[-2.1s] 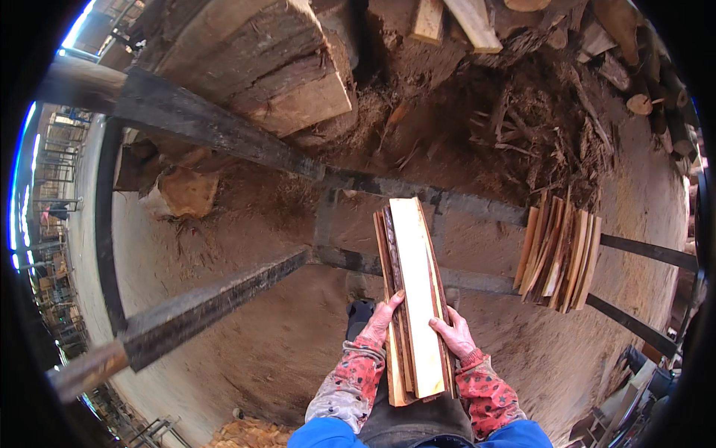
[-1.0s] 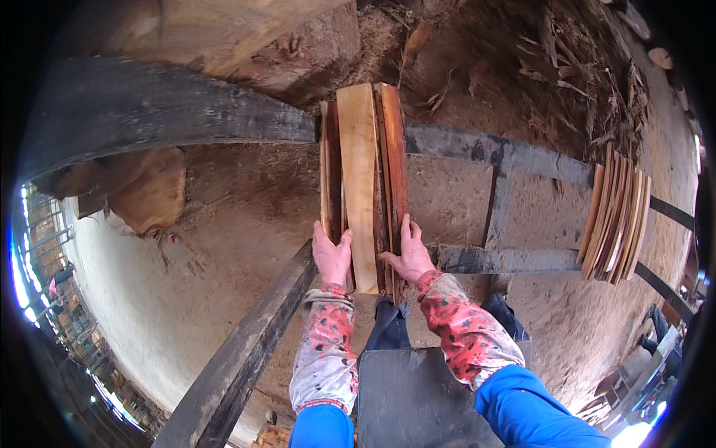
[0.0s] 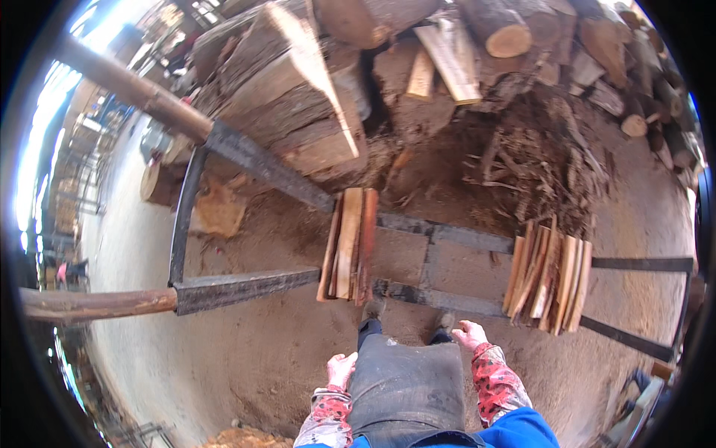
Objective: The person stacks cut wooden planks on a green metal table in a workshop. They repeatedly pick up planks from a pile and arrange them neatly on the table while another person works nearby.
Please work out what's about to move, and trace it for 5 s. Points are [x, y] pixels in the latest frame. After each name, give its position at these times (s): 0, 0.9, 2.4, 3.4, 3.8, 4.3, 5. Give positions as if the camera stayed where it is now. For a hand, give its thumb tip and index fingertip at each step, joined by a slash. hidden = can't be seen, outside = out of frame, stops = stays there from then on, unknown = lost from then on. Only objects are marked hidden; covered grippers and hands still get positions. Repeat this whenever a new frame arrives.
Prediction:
left hand: [357, 352]/[347, 353] [411, 323]/[403, 322] [583, 369]/[581, 364] [586, 428]/[585, 423] [567, 447]/[569, 435] outside outside
right hand: [453, 332]/[461, 322] [461, 393]/[464, 392] [523, 438]/[515, 435] outside outside outside outside

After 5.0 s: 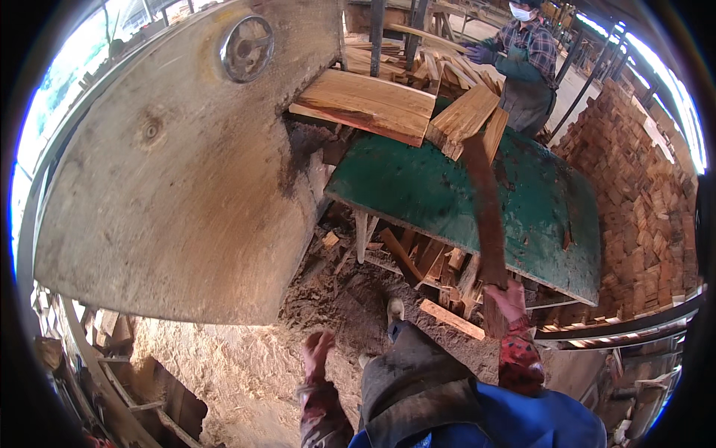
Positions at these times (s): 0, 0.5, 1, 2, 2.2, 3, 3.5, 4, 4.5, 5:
bark-backed wooden plank: [488, 230] [401, 182] [392, 186] [374, 181] [373, 180] [379, 180] [376, 180] [365, 188] stops
light wooden plank: hidden [371, 127] [371, 127] [373, 132] [374, 143] [385, 170] [384, 171] [372, 169] stops
dark bark-covered plank: hidden hidden hidden hidden hidden [331, 92] [331, 92] [331, 92] [330, 101] [337, 110]
left hand: [328, 335]/[330, 334] [384, 211]/[387, 216] [382, 212]/[378, 214] [379, 206]/[374, 208] [379, 206]/[374, 206] [377, 212]/[371, 211] [375, 216]/[369, 214] [381, 216]/[378, 217] stops
right hand: [488, 285]/[491, 277] [433, 234]/[428, 211] [431, 205]/[443, 186] [411, 178]/[409, 170] [415, 193]/[413, 184] [409, 218]/[403, 202] [410, 220]/[403, 205] [385, 164]/[393, 151] [369, 149]/[371, 136] [377, 151]/[378, 146]

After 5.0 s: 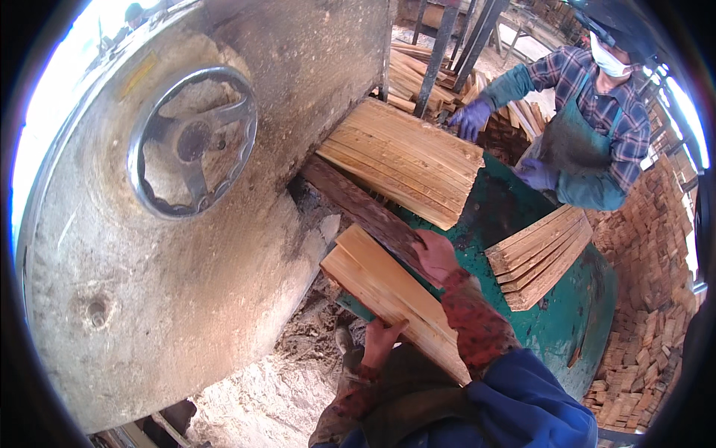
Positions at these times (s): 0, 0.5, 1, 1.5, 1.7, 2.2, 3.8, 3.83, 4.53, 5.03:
bark-backed wooden plank: [390, 311] [397, 319] [398, 327] [395, 327] [390, 326] [385, 325] [389, 327] [389, 326] [394, 326] [390, 321]
light wooden plank: [403, 284] [406, 284] [409, 283] [412, 286] [414, 289] [414, 292] [416, 292] [417, 292] [405, 278] [401, 275]
dark bark-covered plank: [373, 217] [404, 292] [407, 308] [408, 307] [415, 306] [424, 309] [419, 310] [419, 309] [404, 306] [391, 300]
left hand: [403, 323]/[398, 317] [396, 318]/[395, 314] [405, 314]/[397, 309] [404, 313]/[396, 308] [400, 313]/[392, 307] [396, 312]/[386, 304] [396, 312]/[386, 308] [396, 313]/[386, 308] [405, 311]/[396, 308] [405, 314]/[398, 310]
right hand: [412, 244]/[416, 235] [462, 321]/[463, 310] [457, 341]/[460, 324] [430, 346]/[442, 314] [426, 347]/[441, 313] [422, 347]/[438, 313] [424, 347]/[439, 313] [424, 347]/[439, 313] [413, 294]/[424, 261] [402, 237]/[427, 209]

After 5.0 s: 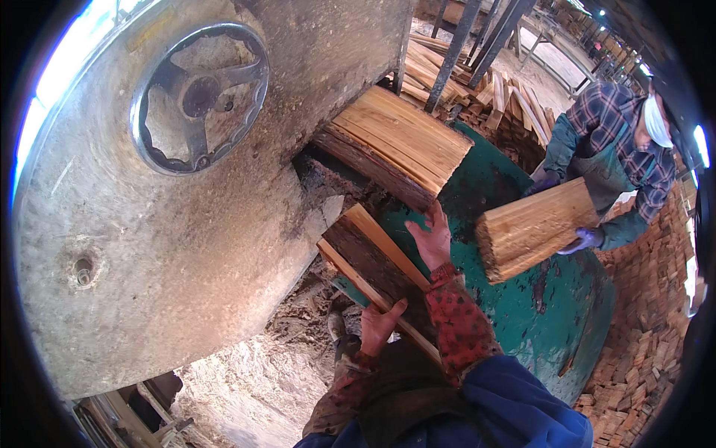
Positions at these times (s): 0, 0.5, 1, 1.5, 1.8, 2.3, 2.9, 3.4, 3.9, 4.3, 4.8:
bark-backed wooden plank: [387, 308] [388, 310] [392, 314] [391, 315] [392, 318] [393, 316] [393, 318] [388, 326] stops
light wooden plank: [403, 261] [404, 262] [410, 268] [412, 270] [414, 271] [416, 273] [411, 270] [405, 278] [408, 283] [410, 285] [403, 274]
dark bark-covered plank: [392, 282] [392, 282] [397, 286] [399, 291] [396, 301] hidden hidden hidden hidden hidden hidden
dark bark-covered plank: [371, 170] [371, 170] [383, 187] [411, 248] [423, 278] [419, 298] [410, 297] [402, 303] [409, 302] [409, 302] [394, 300]
left hand: [403, 302]/[396, 297] [404, 302]/[399, 301] [404, 300]/[397, 297] [401, 299]/[395, 296] [384, 296]/[387, 303] [400, 295]/[390, 295] [400, 295]/[390, 290] [397, 307]/[390, 305] stops
right hand: [408, 222]/[436, 197] [414, 246]/[438, 220] [421, 229]/[430, 220] [474, 309]/[475, 305] [478, 337]/[478, 331] [476, 351]/[485, 333] [420, 333]/[432, 288] [417, 342]/[427, 301] [412, 344]/[427, 302] [435, 357]/[446, 321] [405, 254]/[415, 228]

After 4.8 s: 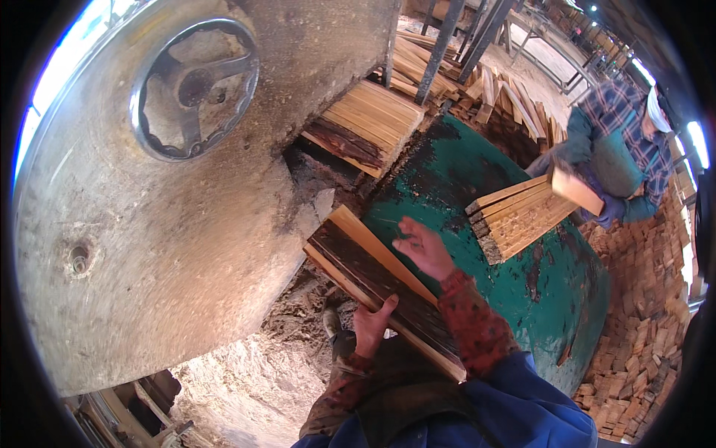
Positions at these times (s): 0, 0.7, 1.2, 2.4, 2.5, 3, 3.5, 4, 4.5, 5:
bark-edged wooden plank: [340, 152] [339, 166] [342, 176] [408, 261] [410, 261] [413, 261] [420, 267] stops
right hand: [396, 244]/[405, 219] [378, 208]/[391, 184] [384, 219]/[391, 211] [433, 303]/[433, 280] [419, 296]/[419, 271] [418, 300]/[418, 277] [408, 322]/[414, 294] stops

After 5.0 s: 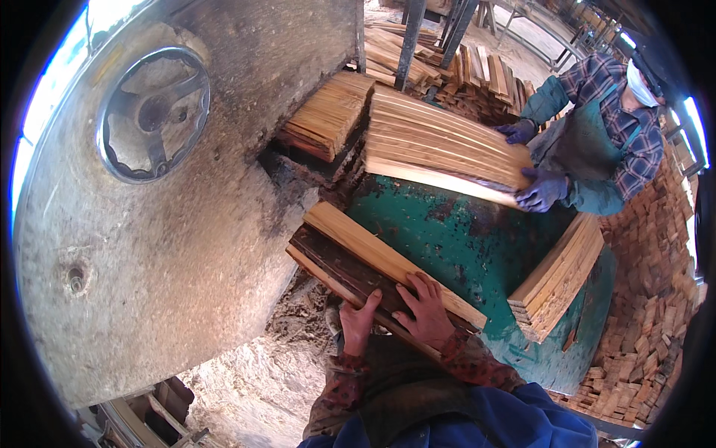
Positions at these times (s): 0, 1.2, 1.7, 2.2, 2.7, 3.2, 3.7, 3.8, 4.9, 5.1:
bark-edged wooden plank: [392, 263] [378, 251] [373, 245] [384, 255] [394, 252] [395, 255] [395, 262] stops
rough bark-covered plank: [304, 146] [299, 155] [304, 158] [360, 214] [383, 279] [378, 275] stops
right hand: [397, 315]/[401, 287] [325, 180]/[320, 151] [321, 168]/[321, 158] [423, 256]/[426, 248] [447, 318]/[445, 303] [411, 313]/[410, 280] [399, 315]/[395, 288] stops

